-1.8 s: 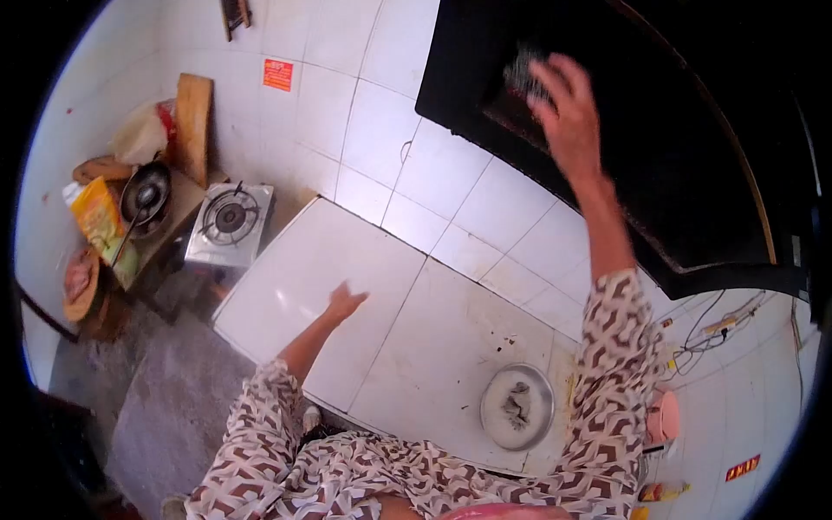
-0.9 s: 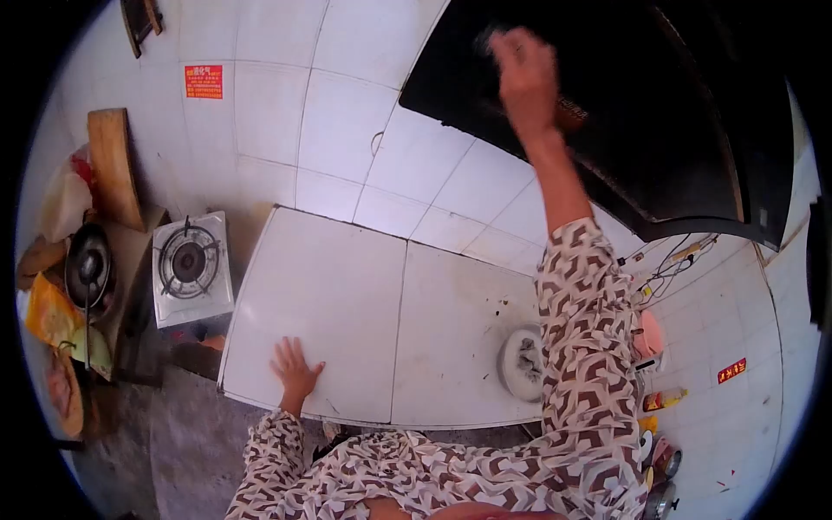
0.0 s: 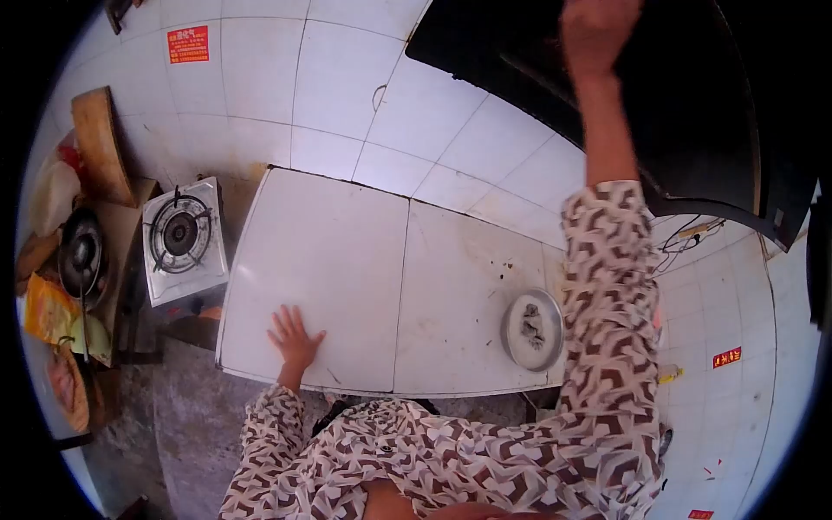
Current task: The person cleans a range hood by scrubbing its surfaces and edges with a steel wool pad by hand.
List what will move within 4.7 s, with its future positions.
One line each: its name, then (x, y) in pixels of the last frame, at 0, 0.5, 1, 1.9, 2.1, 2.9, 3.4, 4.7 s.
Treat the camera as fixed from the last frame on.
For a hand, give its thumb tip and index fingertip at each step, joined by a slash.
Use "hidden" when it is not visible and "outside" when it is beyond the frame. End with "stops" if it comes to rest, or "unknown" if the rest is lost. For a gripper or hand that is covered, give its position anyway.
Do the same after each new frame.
steel wool pad: hidden hidden hidden hidden (446, 51) (533, 113) (574, 119) (550, 93)
right hand: outside outside outside (513, 3)/outside (462, 59)/(448, 43) (532, 126)/(535, 104) (564, 113)/(583, 108) (544, 105)/(537, 85)

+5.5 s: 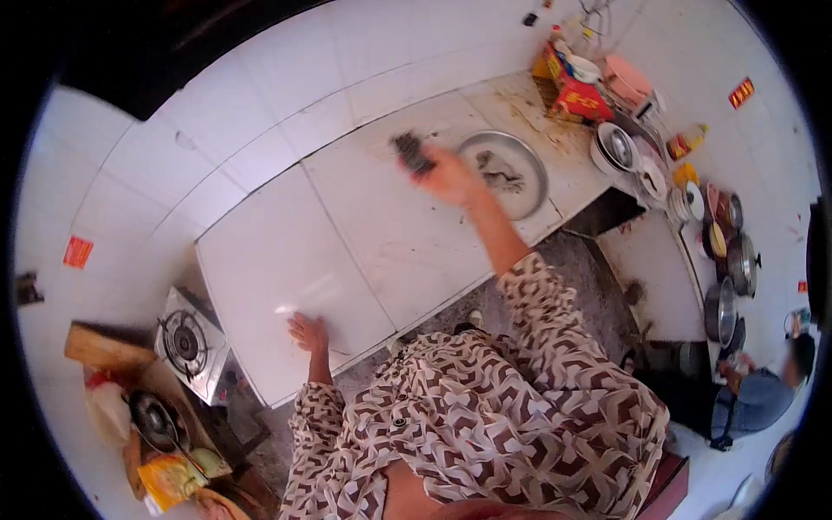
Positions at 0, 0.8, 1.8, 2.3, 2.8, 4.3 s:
steel wool pad: (412, 153) (403, 268) (345, 198) stops
left hand: (320, 318)/(295, 312) (388, 253)/(396, 254) (383, 311)/(379, 308) (422, 325)/(429, 326) (461, 302)/(463, 303) (479, 306)/(472, 305)
right hand: (425, 146)/(407, 146) (516, 259)/(508, 257) (603, 293)/(599, 291) (629, 248)/(625, 247) (652, 236)/(644, 236) (636, 170)/(632, 164)

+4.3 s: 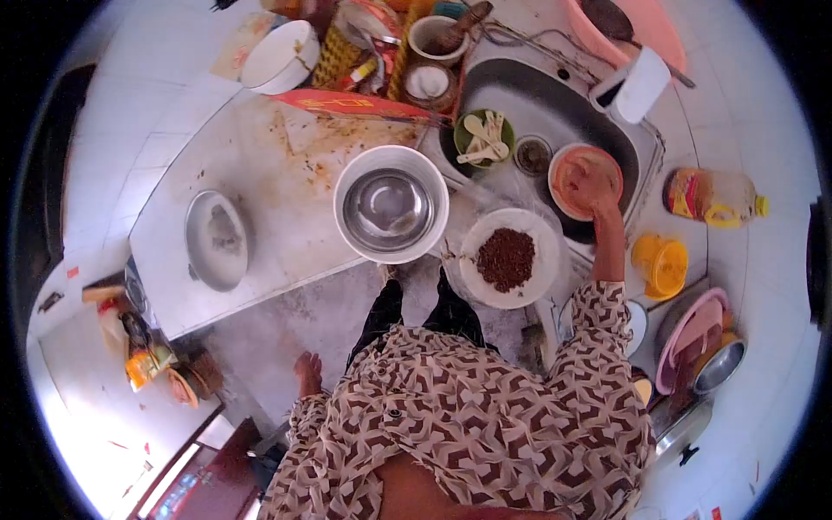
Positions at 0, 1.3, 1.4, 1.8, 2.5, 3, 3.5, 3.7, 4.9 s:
steel wool pad: (194, 272) (194, 272) (194, 272) (194, 272) (194, 272) (194, 272) (194, 272) (194, 272) (75, 176)
left hand: (300, 350)/(301, 345) (324, 382)/(319, 375) (313, 382)/(313, 377) (323, 380)/(321, 374) (329, 381)/(329, 376) (318, 396)/(316, 394) (276, 398)/(289, 387) (290, 423)/(301, 409) (223, 320)/(212, 317)
right hand: (569, 177)/(567, 162) (325, 90)/(334, 76) (323, 85)/(334, 78) (351, 40)/(361, 35) (385, 2)/outside (315, 89)/(319, 72) (214, 277)/(215, 261) (192, 295)/(192, 281) (79, 196)/(76, 178)

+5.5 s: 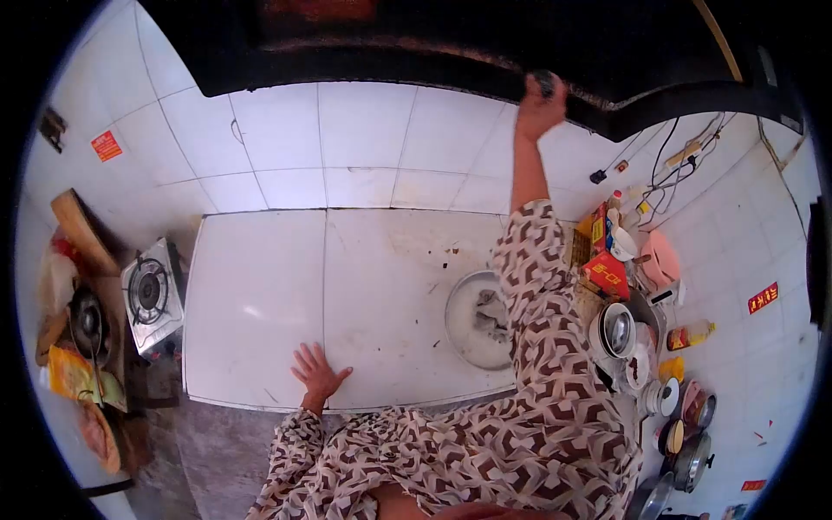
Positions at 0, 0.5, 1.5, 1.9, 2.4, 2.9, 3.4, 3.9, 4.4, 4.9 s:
steel wool pad: (543, 83) (532, 83) (474, 61) (512, 73) (518, 76) (393, 47) (270, 54) (341, 61) (378, 59) (369, 76)
right hand: (537, 78)/(546, 74) (528, 84)/(541, 72) (474, 71)/(486, 57) (504, 82)/(513, 63) (506, 86)/(513, 69) (410, 66)/(402, 47) (294, 69)/(268, 61) (336, 76)/(325, 65) (386, 73)/(368, 64) (380, 86)/(365, 81)

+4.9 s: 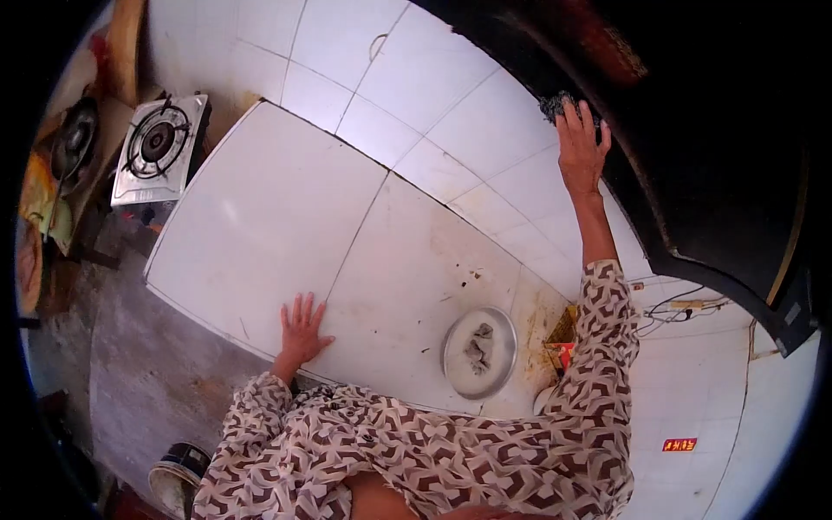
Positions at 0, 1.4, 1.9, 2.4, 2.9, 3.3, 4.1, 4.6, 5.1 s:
steel wool pad: (560, 109) (466, 22) (537, 77) (570, 116) (562, 93) (559, 91) (621, 174) (653, 237) (657, 259)
right hand: (560, 124)/(555, 110) (480, 41)/(477, 24) (534, 94)/(527, 77) (569, 130)/(563, 117) (567, 122)/(564, 104) (562, 117)/(566, 95) (613, 185)/(628, 186) (647, 220)/(650, 234) (656, 238)/(651, 249)

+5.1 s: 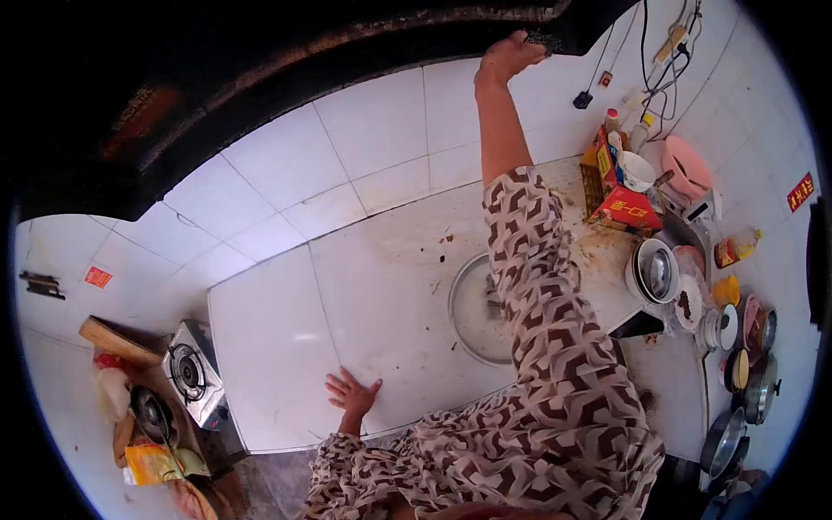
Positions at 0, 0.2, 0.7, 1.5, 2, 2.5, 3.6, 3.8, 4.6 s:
steel wool pad: (543, 44) (483, 32) (559, 36) (564, 45) (551, 36) (437, 28) (246, 149) (258, 246) (144, 212)
right hand: (502, 29)/(529, 42) (467, 29)/(505, 35) (529, 20)/(550, 36) (538, 24)/(545, 40) (517, 21)/(535, 34) (373, 55)/(430, 33) (249, 170)/(244, 144) (271, 234)/(246, 231) (403, 325)/(408, 299)

